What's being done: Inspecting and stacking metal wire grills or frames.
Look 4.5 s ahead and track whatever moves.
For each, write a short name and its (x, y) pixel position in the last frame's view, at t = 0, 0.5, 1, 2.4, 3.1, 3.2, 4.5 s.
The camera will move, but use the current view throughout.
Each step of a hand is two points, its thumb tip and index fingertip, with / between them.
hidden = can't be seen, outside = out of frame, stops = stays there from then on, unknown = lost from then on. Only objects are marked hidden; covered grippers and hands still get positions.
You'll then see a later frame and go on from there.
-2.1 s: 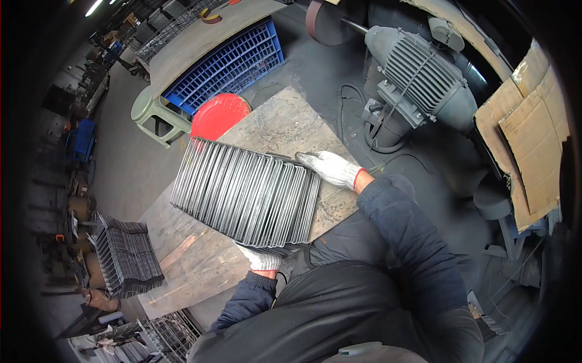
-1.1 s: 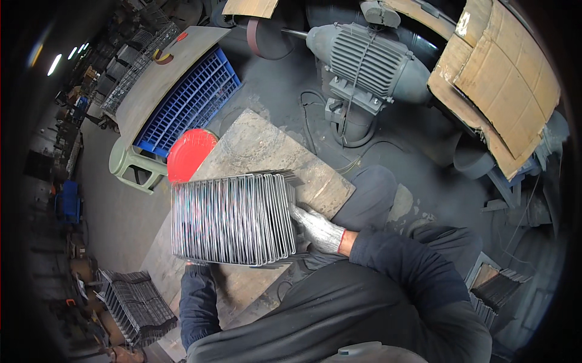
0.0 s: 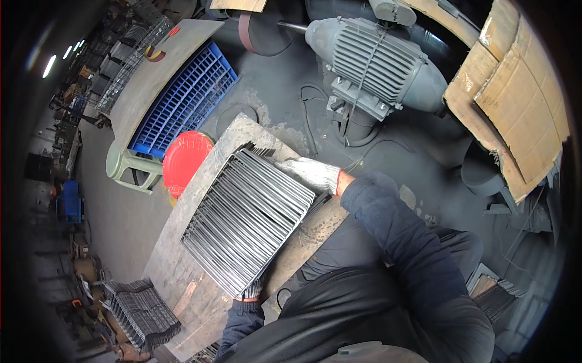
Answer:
stack of metal wire grills: (248, 221) (249, 216) (249, 213) (238, 198) stops
single metal wire grill: hidden hidden hidden (229, 247) (422, 286) (428, 283) (445, 232)
left hand: (241, 247)/(231, 231) (259, 253)/(248, 237) (211, 253)/(222, 238) (198, 284)/(179, 260) (408, 297)/(431, 284) (415, 295)/(439, 282) (432, 211)/(429, 205)
right hand: (278, 166)/(270, 169) (289, 166)/(274, 164) (287, 160)/(282, 166) (269, 232)/(260, 210) (433, 281)/(452, 255) (435, 281)/(448, 260) (463, 247)/(463, 238)

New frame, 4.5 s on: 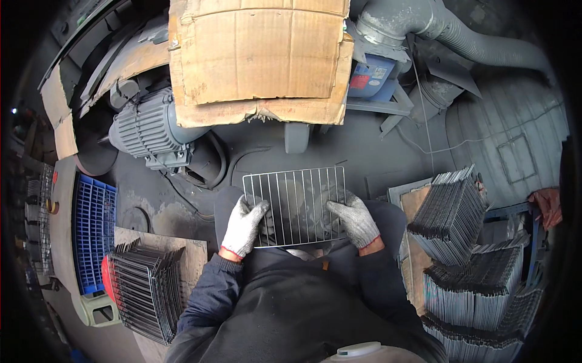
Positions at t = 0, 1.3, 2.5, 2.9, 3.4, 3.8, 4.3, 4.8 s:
single metal wire grill: (296, 207) (275, 194) (297, 188) (267, 191) (275, 201) (282, 204) (313, 187) (261, 194)
left hand: (265, 202)/(262, 199) (254, 186)/(252, 185) (273, 177)/(272, 177) (234, 185)/(235, 187) (243, 206)/(237, 204) (249, 206)/(243, 201) (284, 182)/(279, 179) (233, 188)/(229, 186)
right hand: (330, 203)/(326, 194) (311, 183)/(310, 181) (339, 200)/(336, 185) (299, 184)/(294, 180) (311, 199)/(308, 187) (319, 203)/(315, 193) (344, 177)/(343, 173) (291, 185)/(290, 181)

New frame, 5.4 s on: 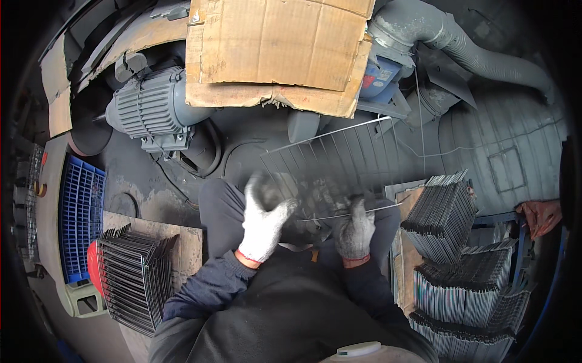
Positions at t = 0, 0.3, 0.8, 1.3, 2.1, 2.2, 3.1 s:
single metal wire grill: (335, 171) (323, 189) (319, 196) (274, 181) (326, 184) (315, 180) (244, 191)
left hand: (289, 203)/(264, 173) (289, 197)/(286, 186) (294, 185)/(286, 186) (248, 173)/(249, 173) (305, 164)/(307, 165) (290, 168)/(291, 168) (208, 189)/(210, 189)
right hand: (356, 198)/(354, 186) (340, 214)/(339, 197) (354, 197)/(353, 188) (305, 179)/(304, 172) (369, 177)/(363, 171) (355, 176)/(350, 171) (280, 178)/(274, 170)

